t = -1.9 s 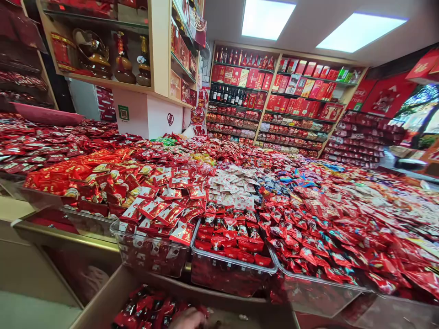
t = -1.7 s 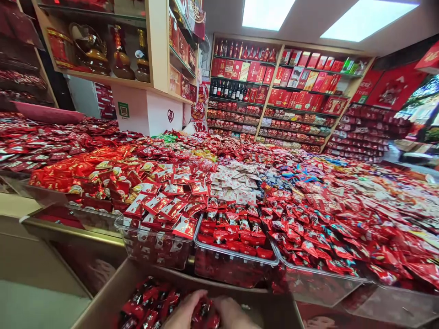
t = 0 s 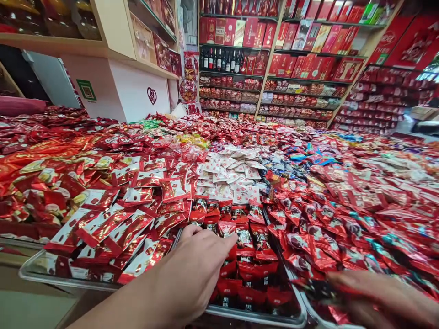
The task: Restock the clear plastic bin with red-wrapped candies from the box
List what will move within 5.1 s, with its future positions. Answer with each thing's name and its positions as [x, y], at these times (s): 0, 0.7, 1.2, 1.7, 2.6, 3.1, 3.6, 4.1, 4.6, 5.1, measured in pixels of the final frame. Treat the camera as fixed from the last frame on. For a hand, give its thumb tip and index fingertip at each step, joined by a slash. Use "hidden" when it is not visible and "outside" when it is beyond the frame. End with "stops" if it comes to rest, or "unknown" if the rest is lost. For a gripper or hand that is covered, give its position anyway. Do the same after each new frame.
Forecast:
red and black wrapped candy: hidden hidden hidden hidden hidden hidden hidden outside outside [270, 258]
left hand: [218, 263]/[243, 242] [224, 263]/[241, 243] [211, 265]/[239, 233] [219, 264]/[241, 252] [252, 292]/[256, 263] [264, 296]/[261, 279] [271, 310]/[279, 288] [274, 305]/[281, 285] [273, 305]/[280, 290] [269, 305]/[280, 293]

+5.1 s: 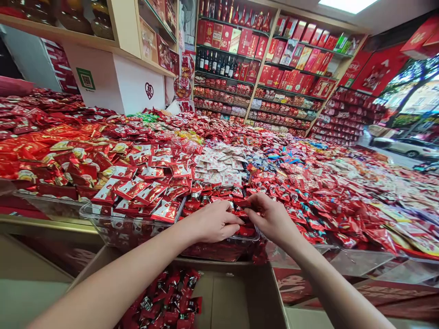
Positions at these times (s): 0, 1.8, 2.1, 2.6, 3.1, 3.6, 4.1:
left hand: [240, 227]/[247, 226] [236, 227]/[237, 228] [230, 218]/[243, 208] [239, 222]/[240, 223] [239, 225]/[250, 216] [239, 224]/[245, 222] [238, 225]/[245, 224]
right hand: [249, 210]/[248, 206] [249, 214]/[245, 221] [252, 214]/[247, 219] unknown

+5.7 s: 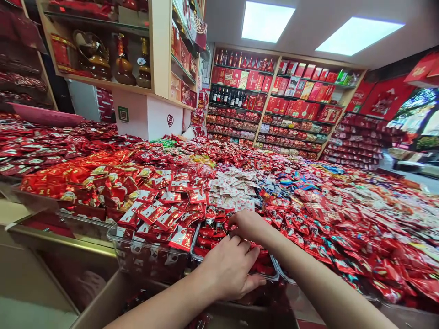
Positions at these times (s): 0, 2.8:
left hand: [268, 284]/[261, 251] outside/[226, 311]
right hand: [235, 232]/[231, 229] outside

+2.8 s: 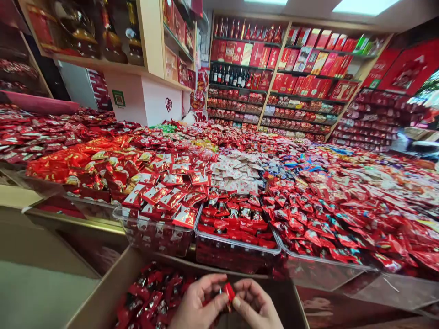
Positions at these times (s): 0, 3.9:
left hand: [227, 296]/[228, 279] [200, 271]/[205, 266]
right hand: [233, 303]/[233, 298] [247, 205]/[246, 208]

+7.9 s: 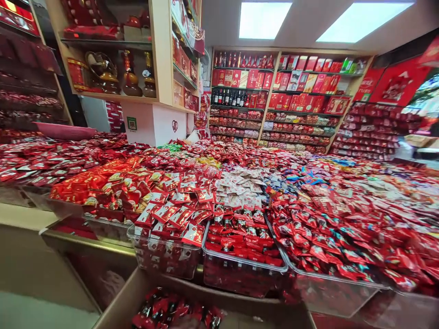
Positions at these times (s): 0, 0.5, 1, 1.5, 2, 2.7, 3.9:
red and black wrapped candy: hidden hidden hidden [227, 323] [219, 323] [245, 289] hidden
handful of red-wrapped candies: hidden hidden outside outside outside outside [205, 326]

